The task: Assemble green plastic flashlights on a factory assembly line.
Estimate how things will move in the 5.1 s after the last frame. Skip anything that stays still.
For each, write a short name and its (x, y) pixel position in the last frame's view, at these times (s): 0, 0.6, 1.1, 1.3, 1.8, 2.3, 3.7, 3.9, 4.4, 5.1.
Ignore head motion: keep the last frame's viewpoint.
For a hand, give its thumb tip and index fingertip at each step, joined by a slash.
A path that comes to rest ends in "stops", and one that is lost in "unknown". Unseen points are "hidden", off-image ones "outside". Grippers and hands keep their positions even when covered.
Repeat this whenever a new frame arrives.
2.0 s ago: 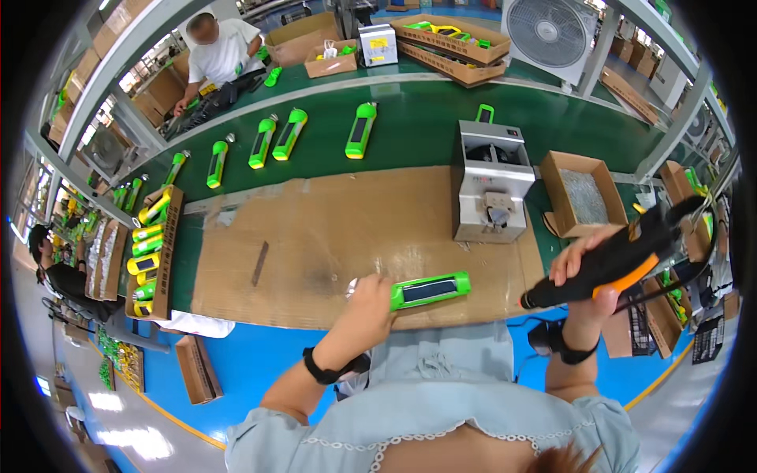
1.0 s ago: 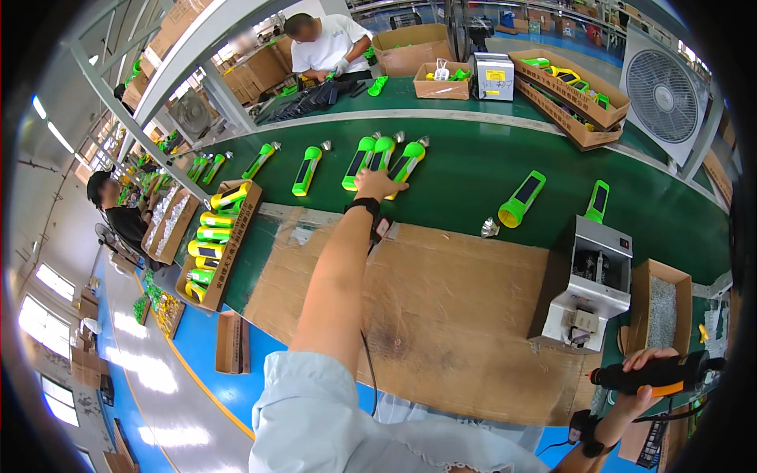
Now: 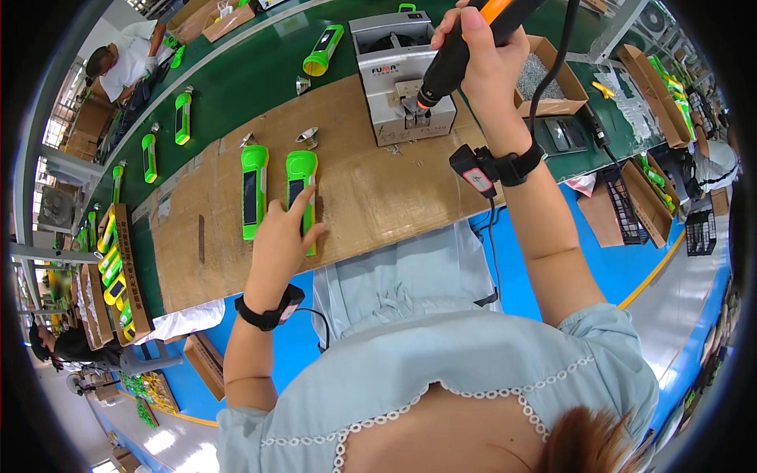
black and orange electric screwdriver: (473, 35) (491, 75) (516, 143) (511, 145) (484, 137) (485, 108) (480, 80) (470, 82) (468, 84) (489, 77)
green plastic flashlight: (302, 199) (365, 206) (350, 189) (347, 189) (342, 186) (341, 184) (345, 186) (343, 185) (337, 185) (336, 191)
left hand: (316, 226)/(306, 184) (401, 222)/(388, 189) (402, 201)/(384, 173) stops
right hand: (464, 11)/(462, 11) (480, 75)/(459, 55) (518, 164)/(507, 107) (521, 162)/(507, 105) (482, 150)/(481, 108) (482, 122)/(475, 84) (459, 83)/(453, 63) (449, 87)/(445, 70) (450, 84)/(444, 75) (490, 80)/(477, 47)

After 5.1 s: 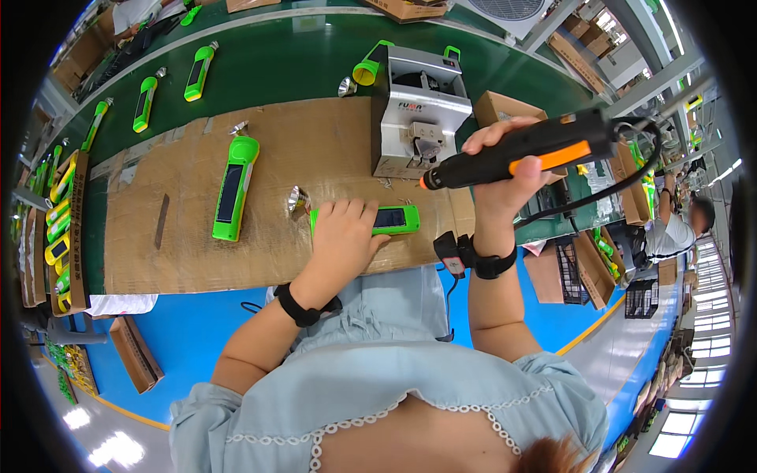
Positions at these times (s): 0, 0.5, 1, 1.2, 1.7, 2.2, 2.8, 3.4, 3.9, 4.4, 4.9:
black and orange electric screwdriver: (520, 151) (507, 99) (484, 156) (471, 174) (437, 173) (426, 160) (521, 102) (486, 123) (443, 138) (415, 124) (455, 135)
left hand: (383, 238)/(376, 202) (345, 240)/(341, 210) (370, 237)/(365, 203) (371, 237)/(364, 203) (373, 236)/(363, 207) (372, 234)/(362, 202) (356, 235)/(358, 199) (342, 233)/(355, 206) (343, 236)/(359, 201) (343, 231)/(353, 208) (339, 239)/(345, 219)
right hand: (526, 157)/(515, 120) (492, 86)/(492, 75) (498, 175)/(462, 124) (496, 202)/(457, 134) (413, 200)/(411, 151) (402, 186)/(395, 146) (518, 76)/(521, 68) (511, 109)/(470, 89) (438, 145)/(413, 114) (383, 131)/(380, 125) (450, 161)/(420, 113)

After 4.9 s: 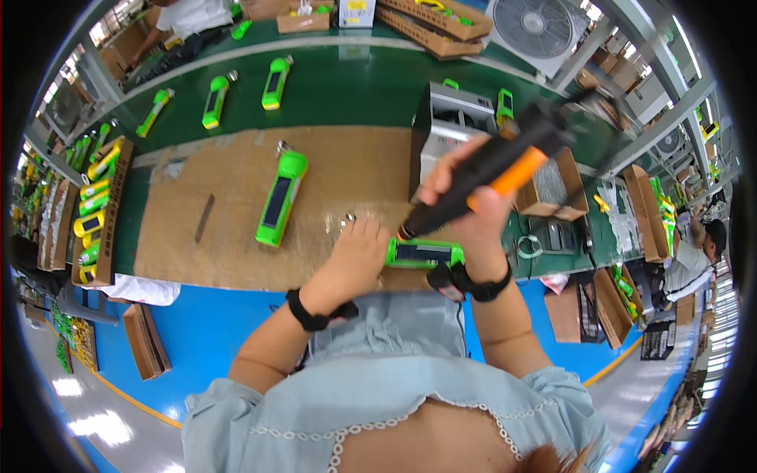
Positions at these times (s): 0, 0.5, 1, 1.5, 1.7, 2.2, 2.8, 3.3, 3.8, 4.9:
black and orange electric screwdriver: (485, 171) (530, 213) (558, 188) (525, 136) (517, 149) (546, 219) (535, 224) (533, 218) (529, 198) (555, 170)
green plastic flashlight: (408, 253) (357, 168) (415, 96) stops
green plastic flashlight: (280, 197) (280, 197) (285, 189) (358, 234) (373, 237) (389, 242) (388, 243) (389, 241) (387, 234) (386, 242)
left hand: (373, 259)/(381, 241) (351, 207)/(333, 190) (301, 201)/(290, 168) (346, 251)/(345, 221) (363, 252)/(362, 225) (401, 261)/(399, 233) (404, 260)/(401, 234) (403, 257)/(401, 229) (403, 247)/(399, 225) (415, 262)/(415, 236)
right hand: (479, 193)/(457, 151) (515, 234)/(507, 197) (542, 193)/(537, 165) (517, 113)/(530, 105) (512, 117)/(519, 109) (536, 246)/(512, 185) (515, 248)/(502, 196) (521, 245)/(503, 188) (523, 223)/(503, 172) (578, 170)/(558, 134)

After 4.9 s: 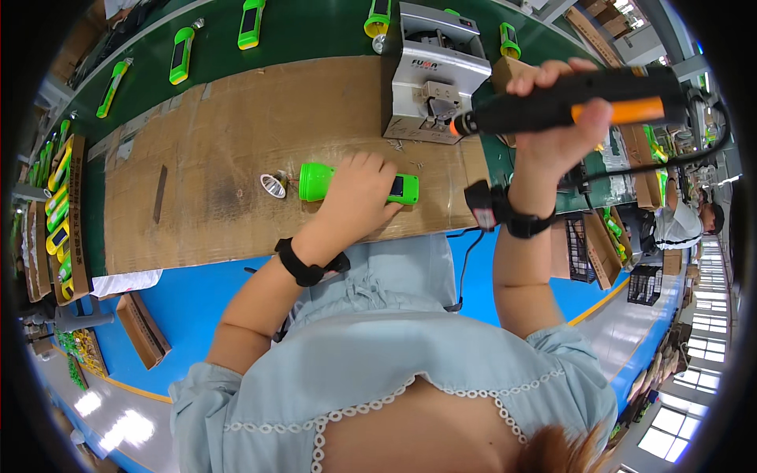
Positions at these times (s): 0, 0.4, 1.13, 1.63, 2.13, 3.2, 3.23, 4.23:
black and orange electric screwdriver: (568, 102) (531, 54) (520, 112) (504, 112) (489, 118) (521, 48) (523, 48) (492, 131)
green plastic flashlight: (360, 186) (365, 183) (365, 182) (365, 184) (365, 188) (365, 189) (366, 190) (381, 188)
left hand: (396, 205)/(393, 176) (414, 202)/(415, 171) (414, 201)/(416, 174) (413, 202)/(413, 172) (417, 207)/(412, 174) (416, 205)/(421, 170) (408, 204)/(413, 166) (374, 204)/(375, 171)
right hand: (600, 107)/(569, 60) (521, 29)/(516, 28) (513, 106)/(499, 83) (490, 103)/(481, 86) (460, 129)/(463, 106) (502, 29)/(512, 33) (502, 30)/(511, 34) (461, 160)/(445, 101)

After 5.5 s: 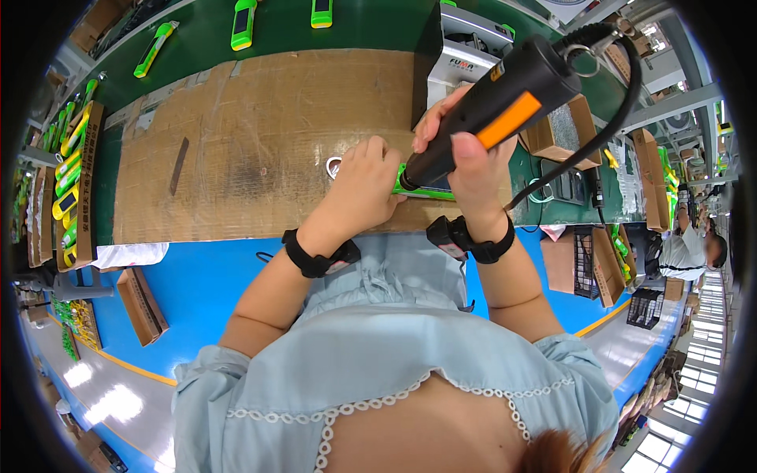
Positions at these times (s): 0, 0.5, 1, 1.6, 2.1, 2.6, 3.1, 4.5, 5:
black and orange electric screwdriver: (491, 114) (542, 122) (520, 119) (490, 120) (500, 120) (496, 114) (497, 118) (610, 130) (560, 56)
green plastic flashlight: (408, 183) (420, 186) (415, 185) (415, 185) (411, 182) (412, 184) (410, 185) (425, 185) (429, 184)
right hand: (438, 138)/(446, 106) (536, 141)/(510, 89) (493, 145)/(477, 94) (531, 159)/(470, 78) (474, 151)/(490, 85) (454, 142)/(508, 76) (446, 167)/(501, 75) (631, 165)/(607, 67) (542, 45)/(551, 35)

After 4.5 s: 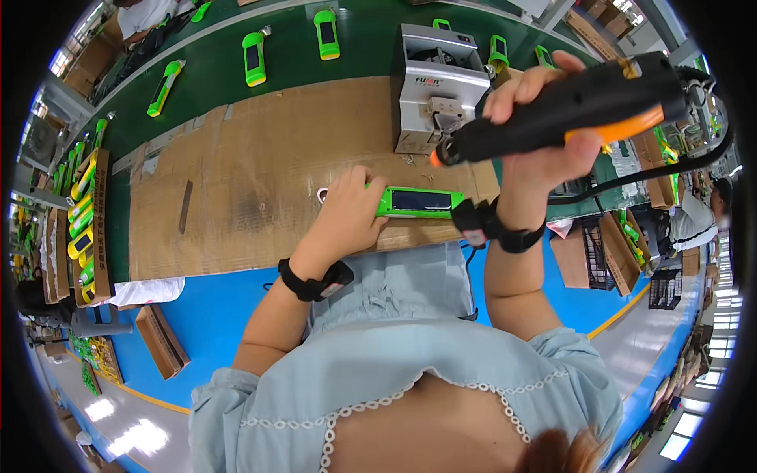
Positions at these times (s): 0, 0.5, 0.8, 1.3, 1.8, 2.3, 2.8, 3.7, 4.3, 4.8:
black and orange electric screwdriver: (562, 112) (511, 52) (512, 84) (471, 106) (450, 104) (430, 122) (578, 150) (537, 131) (551, 107) (544, 76)
green plastic flashlight: (406, 201) (409, 200) (407, 202) (402, 203) (399, 196) (394, 203) (313, 152) (383, 42) stops
green plastic flashlight: (326, 34) (326, 34) (326, 34) (326, 34) (326, 34) (326, 34) (326, 34) (309, 48) (275, 152) (286, 152)
green plastic flashlight: (253, 58) (253, 58) (253, 58) (253, 58) (253, 58) (253, 58) (253, 58) (270, 51) (251, 138) (259, 145)
left hand: (382, 216)/(384, 185) (378, 217)/(384, 182) (374, 215)/(384, 182) (371, 215)/(382, 185) (371, 213)/(383, 180) (369, 216)/(376, 187) (304, 198)/(281, 180) (306, 66)/(275, 61) (278, 182)/(248, 184) (305, 198)/(278, 205)
right hand: (585, 141)/(552, 50) (489, 46)/(501, 33) (507, 76)/(492, 50) (466, 116)/(444, 72) (425, 125)/(417, 96) (402, 159)/(396, 117) (565, 174)/(546, 127) (529, 142)/(522, 113) (542, 121)/(536, 80) (539, 66)/(537, 45)

